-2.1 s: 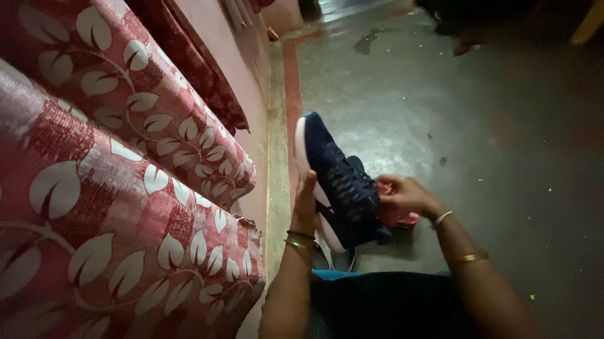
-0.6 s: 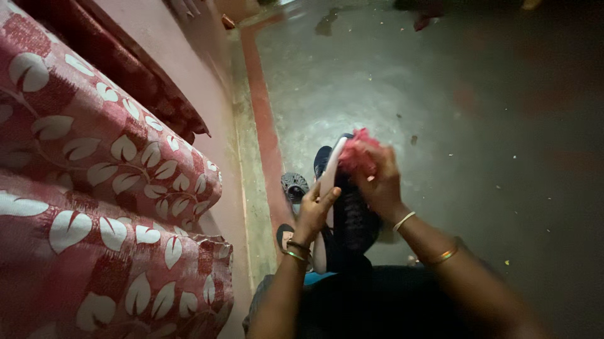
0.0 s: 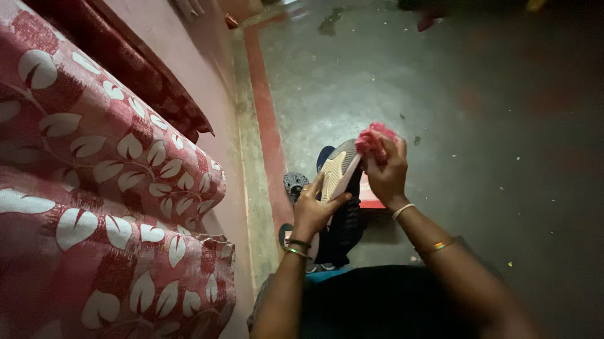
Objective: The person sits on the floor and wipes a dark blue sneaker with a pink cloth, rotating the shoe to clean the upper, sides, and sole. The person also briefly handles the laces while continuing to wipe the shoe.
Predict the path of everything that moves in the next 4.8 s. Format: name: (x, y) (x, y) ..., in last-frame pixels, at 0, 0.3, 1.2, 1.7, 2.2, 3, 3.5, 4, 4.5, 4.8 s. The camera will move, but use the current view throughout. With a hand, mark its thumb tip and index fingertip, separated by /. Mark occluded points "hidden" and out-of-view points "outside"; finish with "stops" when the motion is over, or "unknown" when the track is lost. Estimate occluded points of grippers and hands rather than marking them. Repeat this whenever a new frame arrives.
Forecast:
dark blue sneaker: (340, 205) (336, 209) (296, 192) (347, 202) (319, 203) (352, 205) (313, 197) (351, 198) (318, 198) (349, 203)
pink cloth: (375, 141) (344, 164) (335, 181) (364, 150) (330, 179) (352, 152) (323, 185) (354, 161) (328, 183) (367, 157)
left hand: (348, 197)/(319, 172) (338, 192)/(315, 175) (270, 180)/(286, 166) (325, 183)/(326, 174) (306, 176)/(298, 169) (335, 181)/(328, 171) (299, 179)/(287, 171) (334, 182)/(325, 169) (305, 180)/(294, 169) (328, 189)/(328, 177)
right hand: (363, 150)/(369, 133) (342, 175)/(341, 160) (340, 194)/(328, 174) (357, 154)/(360, 138) (336, 197)/(324, 181) (343, 170)/(353, 143) (324, 200)/(317, 185) (353, 172)/(357, 147) (329, 194)/(325, 177) (355, 165)/(363, 143)

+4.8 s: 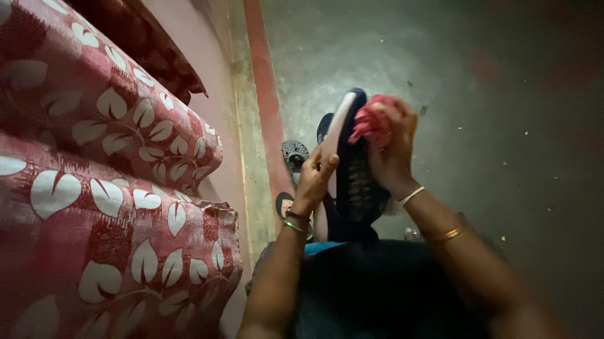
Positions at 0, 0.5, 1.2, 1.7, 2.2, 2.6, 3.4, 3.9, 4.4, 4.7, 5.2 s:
dark blue sneaker: (351, 171) (316, 168) (306, 157) (292, 149) (294, 151) (290, 143) (297, 147) (321, 159) (296, 152) (279, 147) (282, 142)
pink cloth: (376, 121) (359, 136) (350, 147) (364, 135) (355, 125) (326, 153) (359, 135) (357, 134) (362, 149) (358, 150) (355, 163)
left hand: (331, 156)/(330, 144) (293, 151)/(325, 140) (260, 151)/(282, 127) (251, 156)/(270, 133) (259, 163)/(269, 160) (272, 150)/(266, 156) (254, 160)/(274, 134) (293, 140)/(328, 127) (252, 146)/(271, 127) (244, 151)/(252, 142) (284, 151)/(243, 152)
right hand: (362, 130)/(373, 105) (356, 144)/(359, 119) (349, 158)/(339, 134) (357, 143)/(360, 121) (347, 148)/(350, 128) (319, 181)/(309, 164) (357, 146)/(356, 130) (354, 145)/(354, 131) (357, 146)/(349, 132) (353, 146)/(350, 136) (348, 154)/(344, 154)

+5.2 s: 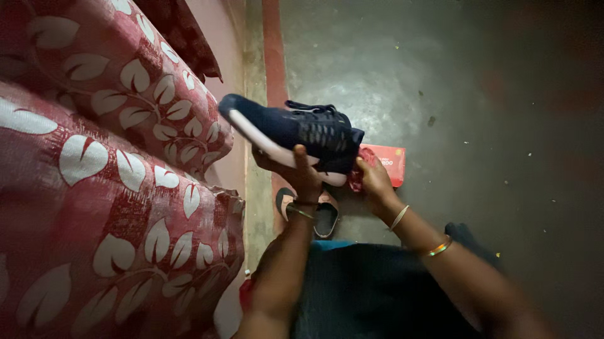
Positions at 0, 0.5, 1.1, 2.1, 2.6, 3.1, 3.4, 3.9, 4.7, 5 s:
dark blue sneaker: (294, 137) (307, 121) (361, 176) (361, 182) (366, 180) (353, 177) (335, 171) (321, 167) (313, 156) (302, 150)
pink cloth: (362, 168) (354, 168) (391, 120) (401, 110) (411, 114) (397, 122) (379, 125) (362, 132) (351, 152) (369, 155)
left hand: (297, 147)/(254, 144) (336, 141)/(275, 126) (359, 161)/(346, 133) (368, 171)/(350, 139) (362, 164)/(361, 147) (336, 151)/(370, 147) (322, 146)/(356, 147) (319, 151)/(337, 149) (281, 139)/(316, 123) (260, 144)/(282, 122)
right hand: (357, 158)/(352, 158) (358, 157)/(348, 154) (381, 137)/(397, 109) (390, 126)/(395, 114) (400, 117)/(410, 102) (391, 127)/(393, 111) (377, 138)/(375, 121) (360, 150)/(360, 130) (347, 169)/(345, 149) (358, 157)/(350, 145)

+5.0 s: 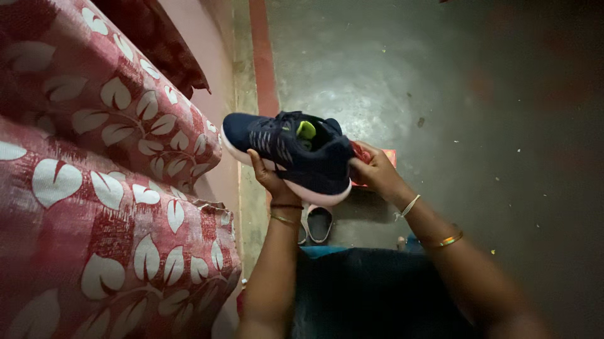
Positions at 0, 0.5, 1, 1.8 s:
dark blue sneaker: (291, 154) (275, 145) (329, 149) (293, 147)
pink cloth: (359, 156) (356, 164) (356, 143) (321, 165)
left hand: (249, 151)/(270, 128) (249, 145)/(229, 159) (338, 146)/(296, 132) (265, 144)/(253, 153)
right hand: (347, 159)/(339, 148) (352, 156)/(345, 143) (359, 141)/(361, 116) (315, 185)/(311, 168)

